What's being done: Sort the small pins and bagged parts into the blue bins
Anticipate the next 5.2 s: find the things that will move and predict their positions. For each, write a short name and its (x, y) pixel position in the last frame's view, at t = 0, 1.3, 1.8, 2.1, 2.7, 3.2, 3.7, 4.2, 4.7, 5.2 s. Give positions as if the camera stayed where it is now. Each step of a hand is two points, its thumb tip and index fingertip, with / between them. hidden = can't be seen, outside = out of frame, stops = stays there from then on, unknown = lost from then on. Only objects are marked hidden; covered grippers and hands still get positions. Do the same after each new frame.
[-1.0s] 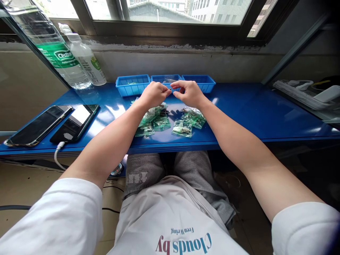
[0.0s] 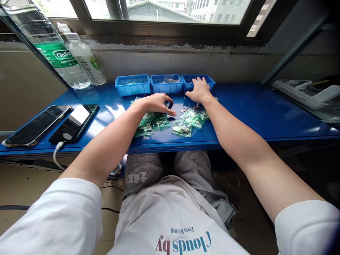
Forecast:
small metal pin: hidden (166, 109) (164, 111) (165, 110) (170, 95) (168, 85) (177, 78) hidden hidden hidden
small metal pin: hidden hidden hidden hidden hidden hidden (167, 111) (167, 111) (169, 114) (170, 94)
left hand: (176, 115)/(174, 104) (163, 102)/(163, 104) (162, 103)/(161, 104) (162, 101)/(162, 102) (168, 97)/(167, 101) (166, 91)/(164, 97) (168, 96)/(165, 97) (165, 115)/(164, 111) (166, 113)/(164, 113) (170, 96)/(167, 101)
right hand: (183, 93)/(188, 80) (169, 111)/(167, 111) (166, 112)/(162, 113) (166, 111)/(165, 112) (169, 99)/(170, 98) (167, 95)/(165, 85) (173, 92)/(173, 78) (182, 92)/(189, 81) (179, 90)/(187, 78) (169, 96)/(169, 97)

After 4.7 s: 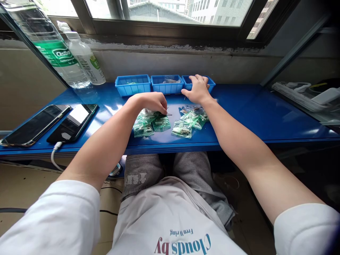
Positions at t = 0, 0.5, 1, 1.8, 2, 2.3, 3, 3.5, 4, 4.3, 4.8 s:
small metal pin: (169, 115) (170, 94) (172, 93) hidden hidden hidden hidden hidden hidden hidden hidden
small metal pin: hidden hidden hidden hidden hidden hidden hidden (165, 114) (173, 95) (172, 90) (173, 90)
left hand: (166, 113)/(164, 114) (170, 96)/(167, 102) (170, 94)/(166, 100) (169, 107)/(166, 102) (168, 107)/(167, 104) (168, 110)/(167, 108) (165, 115)/(165, 116) (165, 115)/(163, 117) (171, 98)/(172, 98) (171, 87)/(174, 87) (170, 93)/(173, 91)
right hand: (179, 91)/(187, 79) (169, 97)/(169, 98) (170, 94)/(171, 93) (184, 88)/(193, 72) (187, 93)/(196, 77) (185, 95)/(192, 81) (183, 96)/(190, 82) (178, 90)/(186, 77) (175, 91)/(176, 85) (166, 98)/(169, 96) (169, 92)/(171, 93)

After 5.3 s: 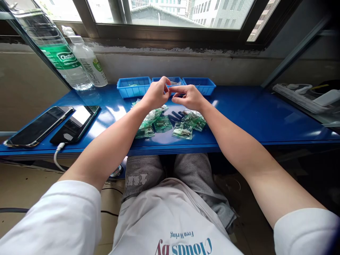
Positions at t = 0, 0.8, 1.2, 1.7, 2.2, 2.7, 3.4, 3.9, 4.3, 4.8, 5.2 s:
small metal pin: hidden hidden hidden hidden hidden hidden (173, 89) (169, 85) (166, 83) (173, 81) hidden
left hand: (169, 93)/(172, 83) (168, 106)/(163, 103) (166, 103)/(163, 101) (154, 103)/(154, 100) (156, 105)/(157, 103) (157, 104)/(158, 102) (171, 91)/(173, 90) (171, 90)/(171, 77) (173, 90)/(170, 76) (169, 92)/(169, 80) (162, 105)/(157, 103)
right hand: (170, 100)/(166, 93) (188, 98)/(194, 81) (187, 98)/(193, 81) (186, 97)/(191, 83) (181, 93)/(187, 80) (182, 88)/(183, 78) (169, 97)/(168, 90) (169, 100)/(163, 88) (170, 103)/(162, 84) (174, 96)/(170, 80) (190, 96)/(196, 79)

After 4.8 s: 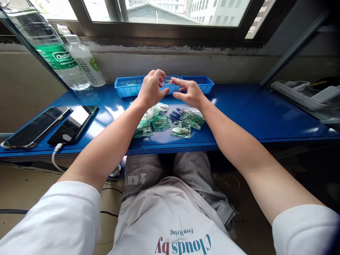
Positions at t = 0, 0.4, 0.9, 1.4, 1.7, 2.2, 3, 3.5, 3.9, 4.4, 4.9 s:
left hand: (167, 90)/(167, 79) (160, 104)/(155, 102) (151, 104)/(155, 101) (153, 104)/(157, 100) (156, 104)/(159, 98) (162, 95)/(166, 88) (173, 86)/(170, 78) (161, 103)/(158, 100) (157, 105)/(158, 104) (155, 104)/(159, 102) (167, 90)/(169, 83)
right hand: (173, 95)/(168, 79) (188, 95)/(194, 78) (185, 95)/(193, 78) (179, 94)/(186, 77) (179, 96)/(184, 78) (174, 100)/(171, 82) (172, 106)/(160, 88) (186, 96)/(194, 76) (184, 97)/(192, 79) (182, 89)/(188, 71) (168, 101)/(163, 83)

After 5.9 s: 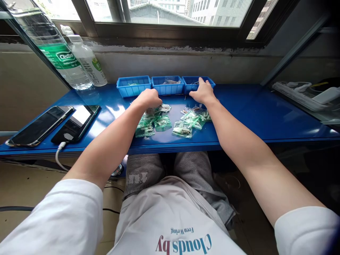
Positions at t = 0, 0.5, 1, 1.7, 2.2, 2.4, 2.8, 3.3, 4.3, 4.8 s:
small metal pin: hidden hidden (161, 94) (169, 84) hidden hidden hidden hidden hidden hidden
small metal pin: hidden hidden hidden hidden hidden hidden hidden hidden (164, 92) (173, 92)
left hand: (160, 105)/(159, 103) (159, 106)/(161, 105) (159, 97)/(161, 96) (169, 88)/(169, 82) (161, 103)/(158, 101) (158, 105)/(158, 105) (157, 105)/(159, 105) (161, 107)/(160, 106) (162, 94)/(167, 92) (172, 92)/(172, 89)
right hand: (189, 94)/(197, 77) (186, 97)/(195, 79) (182, 86)/(189, 70) (171, 104)/(164, 82) (185, 91)/(194, 72) (188, 94)/(199, 76) (187, 97)/(197, 79) (173, 96)/(178, 78) (171, 100)/(169, 88) (170, 96)/(171, 96)

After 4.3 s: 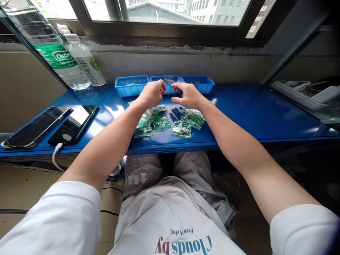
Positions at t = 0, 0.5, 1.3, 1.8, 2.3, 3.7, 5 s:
small metal pin: (163, 91) (172, 91) (168, 86) hidden hidden hidden hidden
left hand: (161, 93)/(165, 91) (171, 92)/(171, 89) (169, 90)/(166, 93) (166, 99)/(163, 95) (168, 99)/(164, 100) (154, 101)/(160, 99) (156, 102)/(161, 100)
right hand: (170, 100)/(167, 88) (168, 95)/(170, 96) (170, 100)/(164, 87) (183, 90)/(189, 71) (186, 97)/(192, 79) (200, 90)/(198, 75) (184, 99)/(183, 99)

